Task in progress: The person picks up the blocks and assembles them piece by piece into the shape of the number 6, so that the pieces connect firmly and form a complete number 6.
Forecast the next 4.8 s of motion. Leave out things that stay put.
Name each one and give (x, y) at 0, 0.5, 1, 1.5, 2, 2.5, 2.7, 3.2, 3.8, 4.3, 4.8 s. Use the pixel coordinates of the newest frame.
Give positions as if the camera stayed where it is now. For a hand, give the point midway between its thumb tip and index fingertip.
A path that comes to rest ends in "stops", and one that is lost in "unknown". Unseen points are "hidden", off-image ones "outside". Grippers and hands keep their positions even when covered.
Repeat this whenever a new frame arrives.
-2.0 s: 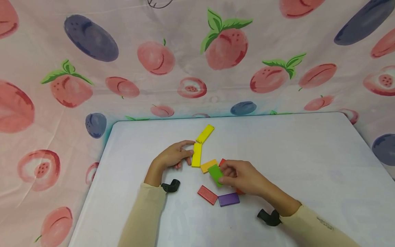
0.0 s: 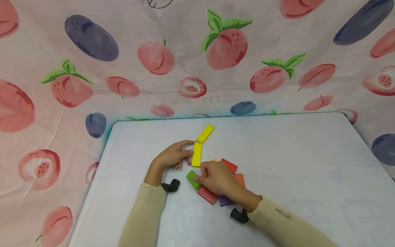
green rectangular block: (194, 180) (192, 181) (188, 188) (187, 189) (188, 189) (188, 188) (188, 189) (188, 188) stops
right hand: (200, 179) (199, 177) (192, 184) (189, 188) (188, 189) (189, 190) (189, 190) (188, 190) (186, 191) (188, 189) (189, 188)

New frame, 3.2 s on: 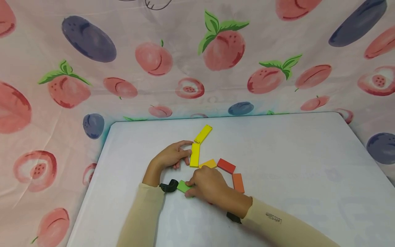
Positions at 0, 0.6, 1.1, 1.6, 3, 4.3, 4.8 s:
green rectangular block: (186, 188) (186, 188) (186, 187) (187, 185) (191, 179) (196, 177) (196, 177)
right hand: (186, 190) (185, 191) (187, 190) (187, 188) (192, 181) (196, 179) (196, 179)

